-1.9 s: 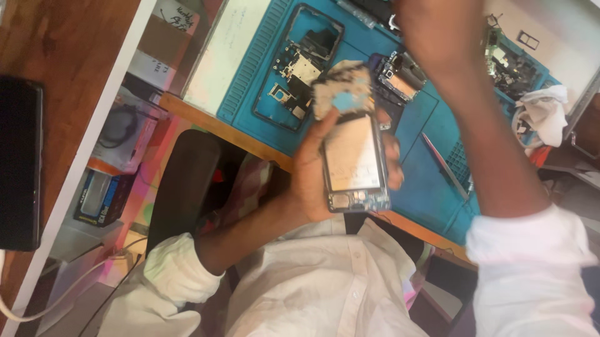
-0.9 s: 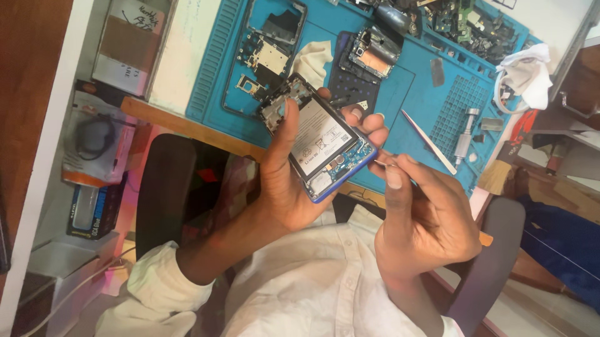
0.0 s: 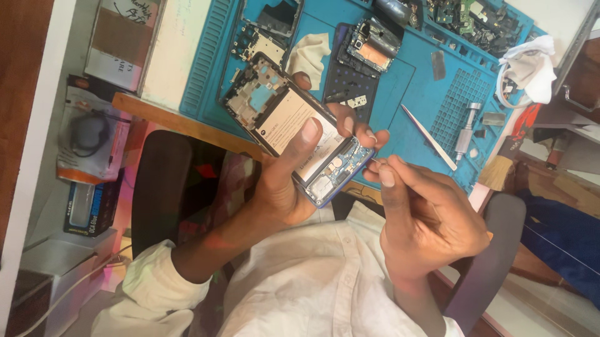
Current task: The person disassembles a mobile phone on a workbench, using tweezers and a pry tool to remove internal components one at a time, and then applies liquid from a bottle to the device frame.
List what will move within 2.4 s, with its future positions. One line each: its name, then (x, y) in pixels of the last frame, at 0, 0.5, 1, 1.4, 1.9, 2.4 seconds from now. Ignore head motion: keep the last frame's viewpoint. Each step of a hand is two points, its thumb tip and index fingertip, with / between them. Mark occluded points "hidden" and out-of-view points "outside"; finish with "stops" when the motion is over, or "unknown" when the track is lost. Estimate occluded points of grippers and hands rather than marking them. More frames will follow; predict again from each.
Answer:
opened blue phone with battery: (298, 129) (296, 132) (283, 120) (273, 100) (275, 98) (264, 88)
small SIM ejector pin: (378, 161) (375, 160) (364, 161) (357, 161) hidden hidden
left hand: (310, 126)/(312, 89) (324, 138)/(306, 90) (313, 148)/(334, 114) (329, 124)/(320, 76) (341, 123)/(311, 70) (320, 103)/(288, 43)
right hand: (390, 167)/(398, 161) (384, 169)/(393, 163) (424, 176)/(419, 171) (366, 142)/(356, 142) (358, 131)/(339, 128) (360, 129)/(347, 132)

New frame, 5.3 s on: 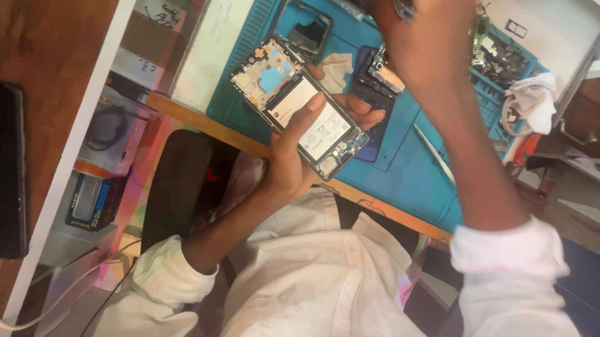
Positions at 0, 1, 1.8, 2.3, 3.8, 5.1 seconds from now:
opened blue phone with battery: (299, 108) (317, 124) (305, 115) (303, 116) (290, 121) (308, 122)
metal tweezers: (435, 155) (438, 174) (362, 178) (360, 178) (348, 167) (387, 172)
left hand: (314, 100)/(335, 83) (361, 144)/(363, 91) (362, 139)/(330, 87) (357, 135)/(330, 97) (346, 127)/(317, 102) (360, 136)/(325, 95)
right hand: (389, 22)/(389, 14) (436, 169)/(442, 163) (359, 185)/(364, 177) (355, 183)/(360, 174) (341, 170)/(352, 164) (378, 161)/(388, 156)

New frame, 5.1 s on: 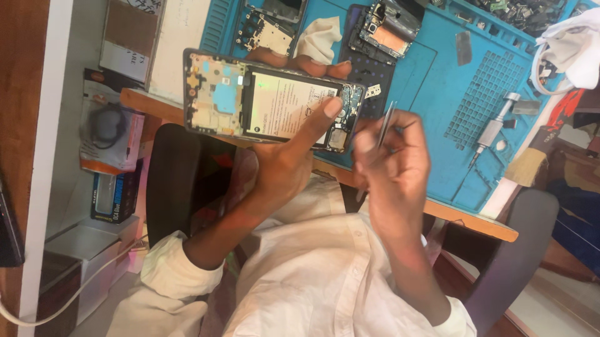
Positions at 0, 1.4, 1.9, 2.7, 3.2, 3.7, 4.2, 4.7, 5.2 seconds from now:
opened blue phone with battery: (274, 100) (373, 182) (372, 177) (368, 176) (368, 176) (368, 176) (371, 175) stops
metal tweezers: (377, 148) (440, 170) (420, 168) (420, 160) (422, 163) (423, 167) (422, 164) (418, 161) (409, 168)
left hand: (338, 110)/(290, 65) (382, 137)/(414, 121) (377, 131)/(407, 114) (381, 136)/(411, 116) (382, 138)/(414, 116) (382, 138)/(414, 116) (383, 139)/(415, 116) (381, 136)/(415, 119) (378, 134)/(407, 119)
right hand: (364, 136)/(377, 129) (436, 165)/(441, 150) (407, 160)/(421, 148) (412, 157)/(417, 142) (412, 162)/(418, 145) (408, 164)/(417, 150) (414, 166)/(417, 153) (408, 163)/(414, 151) (398, 163)/(407, 150)

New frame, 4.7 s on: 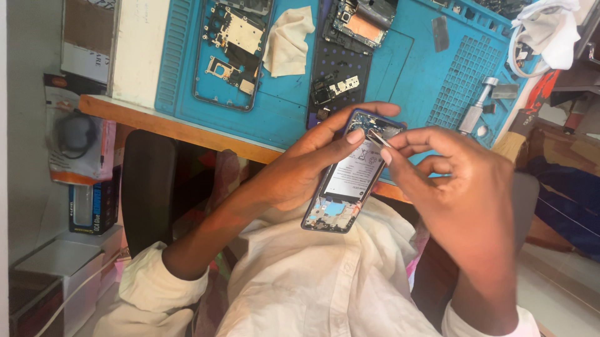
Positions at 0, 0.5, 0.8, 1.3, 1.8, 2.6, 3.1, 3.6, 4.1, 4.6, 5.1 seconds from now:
opened blue phone with battery: (352, 170) (353, 170) (353, 170) (352, 171) (354, 170) (351, 174) (350, 175) (347, 178) stops
metal tweezers: (398, 154) (391, 162) (386, 164) (387, 165) (391, 161) (424, 156) (421, 151) (418, 152) (416, 160) (415, 155) (426, 153)
left hand: (358, 132)/(393, 112) (355, 129)/(386, 112) (355, 130)/(386, 110) (355, 129)/(384, 110) (356, 130)/(385, 108) (359, 133)/(389, 104) (358, 136)/(387, 110) (375, 155)/(386, 116) (375, 150)/(375, 135) (368, 144)/(377, 115) (367, 151)/(379, 119)
right hand: (388, 157)/(394, 144) (379, 157)/(388, 143) (373, 152)/(382, 141) (372, 149)/(383, 138) (373, 151)/(386, 142) (400, 144)/(410, 130) (401, 142)/(413, 132) (395, 145)/(406, 131) (396, 148)/(404, 137) (395, 150)/(405, 135) (389, 151)/(409, 120)

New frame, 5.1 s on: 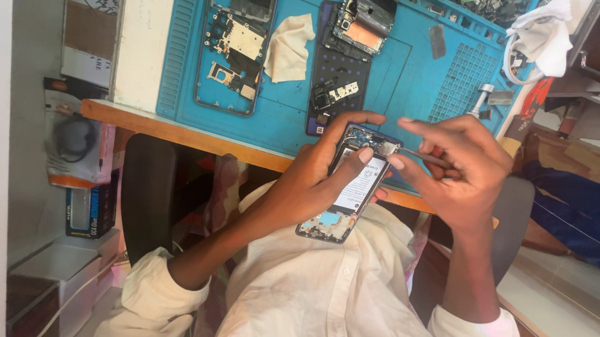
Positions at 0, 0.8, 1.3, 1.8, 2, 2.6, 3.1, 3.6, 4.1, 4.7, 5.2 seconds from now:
opened blue phone with battery: (349, 183) (346, 184) (345, 184) (343, 184) (345, 182) (346, 186) (328, 187) (347, 175) (296, 128) stops
metal tweezers: (427, 158) (407, 159) (404, 161) (408, 159) (410, 159) (438, 121) (456, 104) (422, 126) stops
thin gray pry blade: (437, 41) (437, 41) (437, 41) (437, 41) (437, 41) (437, 41) (437, 41) (437, 41) (437, 41) (388, 91) (343, 137)
left hand: (369, 155)/(380, 124) (368, 164)/(384, 119) (376, 160)/(383, 129) (371, 160)/(383, 127) (363, 157)/(387, 125) (337, 115)/(385, 106) (332, 116)/(376, 94) (336, 120)/(362, 88) (321, 126)/(313, 74) (207, 90)/(315, 69) (219, 90)/(319, 83)
right hand: (390, 156)/(410, 125) (387, 152)/(395, 138) (386, 150)/(394, 140) (392, 156)/(392, 154) (394, 159)/(394, 154) (438, 120)/(438, 108) (444, 97)/(452, 88) (434, 158)/(402, 135) (401, 112)/(406, 96) (453, 34)/(458, 35) (360, 137)/(363, 120)

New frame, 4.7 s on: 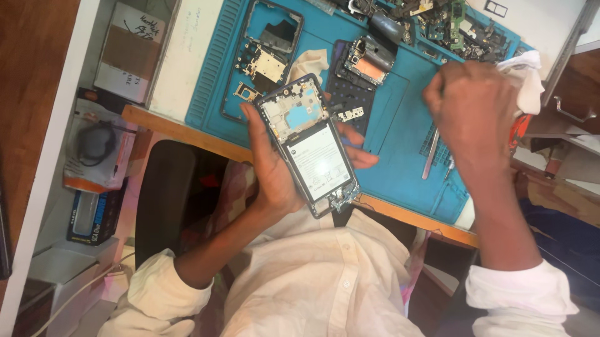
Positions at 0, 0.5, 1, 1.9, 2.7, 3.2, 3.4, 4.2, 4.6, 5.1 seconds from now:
opened blue phone with battery: (308, 146) (311, 148) (312, 148) (309, 149) (316, 152) (324, 170) (328, 177) (330, 173) (322, 163) (330, 176)
thin gray pry blade: (392, 120) (355, 154) (352, 152) (345, 150) (353, 153) hidden hidden hidden hidden hidden
left hand: (240, 110)/(333, 98) (250, 110)/(335, 110) (251, 110)/(336, 110) (248, 117)/(340, 120) (283, 144)/(302, 124) (307, 198)/(347, 121) (394, 199)/(371, 142) (392, 189)/(388, 166) (395, 184)/(370, 138) (383, 194)/(389, 169)
right hand: (443, 78)/(448, 79) (369, 156)/(371, 142) (362, 155)/(369, 144) (347, 163)/(349, 147) (360, 156)/(353, 139) (368, 161)/(369, 151) (383, 179)/(378, 162) (395, 180)/(384, 160) (390, 171)/(383, 155) (402, 181)/(395, 164)

